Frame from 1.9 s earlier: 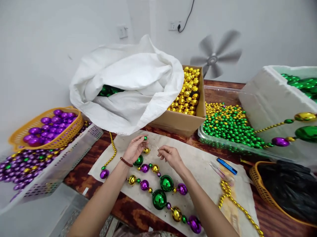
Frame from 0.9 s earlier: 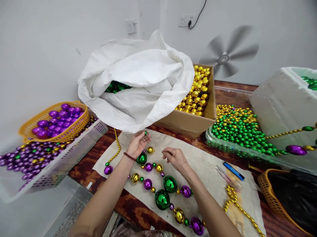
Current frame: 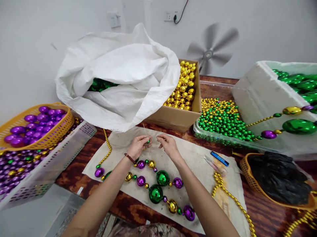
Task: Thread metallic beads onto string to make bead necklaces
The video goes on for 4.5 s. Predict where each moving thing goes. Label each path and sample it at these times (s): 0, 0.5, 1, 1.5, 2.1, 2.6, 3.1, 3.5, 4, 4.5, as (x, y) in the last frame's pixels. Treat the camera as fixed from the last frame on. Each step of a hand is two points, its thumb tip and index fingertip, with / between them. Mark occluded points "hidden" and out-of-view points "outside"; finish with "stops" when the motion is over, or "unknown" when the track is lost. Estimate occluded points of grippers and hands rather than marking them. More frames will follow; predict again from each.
large multicolored bead necklace: (155, 184) (155, 185) (156, 185) (148, 184) (139, 185) (141, 180) (139, 179) (140, 178) (133, 195) (144, 190)
small green bead: (149, 142) (143, 142) (137, 142) (112, 150) (107, 154) (108, 154) (109, 154) (107, 153) hidden hidden
left hand: (152, 138)/(151, 139) (157, 147)/(156, 148) (139, 138)/(138, 140) (115, 144)/(115, 146) (110, 150)/(109, 152) (109, 149)/(110, 152) (110, 117)/(108, 114) (98, 126)/(102, 126) (95, 159)/(100, 157) (101, 164)/(105, 165)
right hand: (157, 139)/(155, 140) (168, 130)/(167, 133) (183, 143)/(182, 145) (154, 156)/(155, 156) (129, 154)/(125, 147) (121, 146)/(121, 150) (116, 150)/(116, 156) (116, 147)/(115, 151) (95, 154)/(94, 160) (117, 142)/(115, 144)

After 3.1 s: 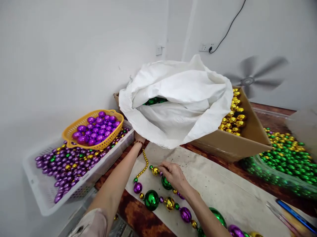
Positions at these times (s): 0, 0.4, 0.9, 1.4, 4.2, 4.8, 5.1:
large multicolored bead necklace: (183, 209) (189, 210) outside (200, 231) (207, 228) (203, 229) (201, 227)
small green bead: (151, 168) (153, 167) hidden hidden (150, 174) stops
pink thread snips: (282, 219) (282, 219) (282, 219) (282, 219) hidden (165, 161) (162, 160)
left hand: (148, 128)/(146, 125) (141, 136)/(144, 136) (151, 174)/(152, 172) (153, 181)/(152, 181) (150, 168)/(149, 169) (151, 170)/(150, 171) (151, 170)/(150, 172)
right hand: (160, 166)/(158, 172) (163, 162)/(160, 167) (155, 169)/(153, 176) (162, 157)/(158, 158) (246, 188)/(239, 179) (169, 164)/(166, 162) (165, 162)/(163, 162)

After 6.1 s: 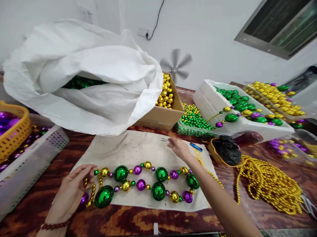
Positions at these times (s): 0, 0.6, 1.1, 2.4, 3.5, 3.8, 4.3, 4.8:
large multicolored bead necklace: (145, 182) (154, 187) (158, 183) (147, 187) (146, 186) (145, 188) stops
pink thread snips: (166, 140) (179, 149) (189, 157) stops
left hand: (96, 167)/(95, 165) (98, 167)/(99, 166) (98, 168)/(99, 170) (89, 170)/(90, 169) (92, 169)/(92, 169) (90, 172)/(91, 171) (93, 171)/(99, 169) (77, 166)/(83, 168)
right hand: (170, 145)/(169, 140) (179, 149)/(176, 146) (94, 164)/(94, 167) (98, 170)/(95, 175) (97, 169)/(96, 172) (95, 179)/(102, 184) (88, 189)/(87, 186) (99, 159)/(104, 163)

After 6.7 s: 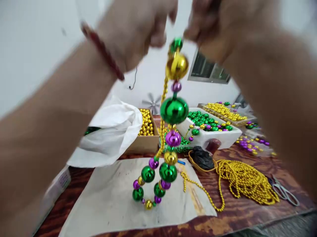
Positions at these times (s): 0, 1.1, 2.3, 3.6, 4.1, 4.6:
large multicolored bead necklace: (166, 138) (181, 173) (196, 165) (180, 133) (173, 145) (172, 173)
small green bead: (176, 45) (180, 128) (205, 101) hidden hidden hidden
left hand: (140, 41)/(169, 51) (178, 99)/(178, 107) (207, 95)/(205, 104) (196, 44)/(195, 46) (187, 73)/(184, 72) (168, 117)/(163, 118)
right hand: outside/(207, 4) (171, 114)/(174, 122) (192, 79)/(198, 90) (184, 29)/(184, 36) (178, 59)/(178, 63) (157, 108)/(158, 113)

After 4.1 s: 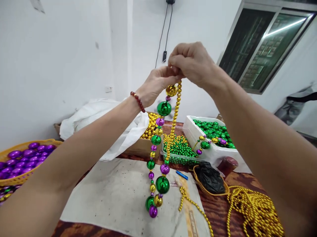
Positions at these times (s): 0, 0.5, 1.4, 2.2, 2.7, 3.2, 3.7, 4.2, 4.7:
large multicolored bead necklace: (161, 151) (153, 180) (133, 195) (139, 197) (137, 197) stops
left hand: (181, 78)/(178, 77) (158, 121)/(155, 122) (137, 166)/(132, 169) (137, 194)/(133, 195) (131, 197)/(128, 200) (128, 196)/(126, 198) (133, 190)/(131, 188) (132, 189)/(129, 190) (131, 191)/(129, 192)
right hand: (174, 64)/(171, 68) (152, 111)/(152, 116) (133, 173)/(130, 178) (133, 201)/(129, 201) (134, 190)/(134, 205) (136, 188)/(134, 193) (138, 184)/(135, 189) (134, 191)/(134, 198) (134, 190)/(130, 194)

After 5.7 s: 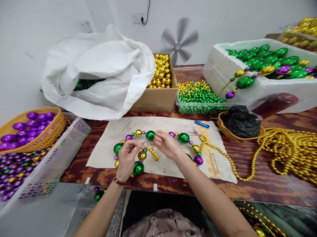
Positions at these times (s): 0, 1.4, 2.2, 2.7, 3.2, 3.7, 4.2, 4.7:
small green bead: (145, 151) (143, 157) (141, 153) (143, 155) (142, 152) (143, 153) (147, 152) (144, 151)
left hand: (141, 145)/(140, 147) (147, 145)/(144, 146) (143, 146)/(140, 147) (142, 147)/(141, 148) (139, 143)/(135, 145) (144, 144)/(140, 146) (147, 141)/(142, 140) (147, 138)/(142, 139)
right hand: (156, 134)/(158, 136) (148, 139)/(142, 137) (142, 146)/(141, 147) (143, 147)/(142, 148) (154, 132)/(155, 134) (147, 134)/(148, 135) (168, 127)/(166, 127) (192, 133)/(192, 134)

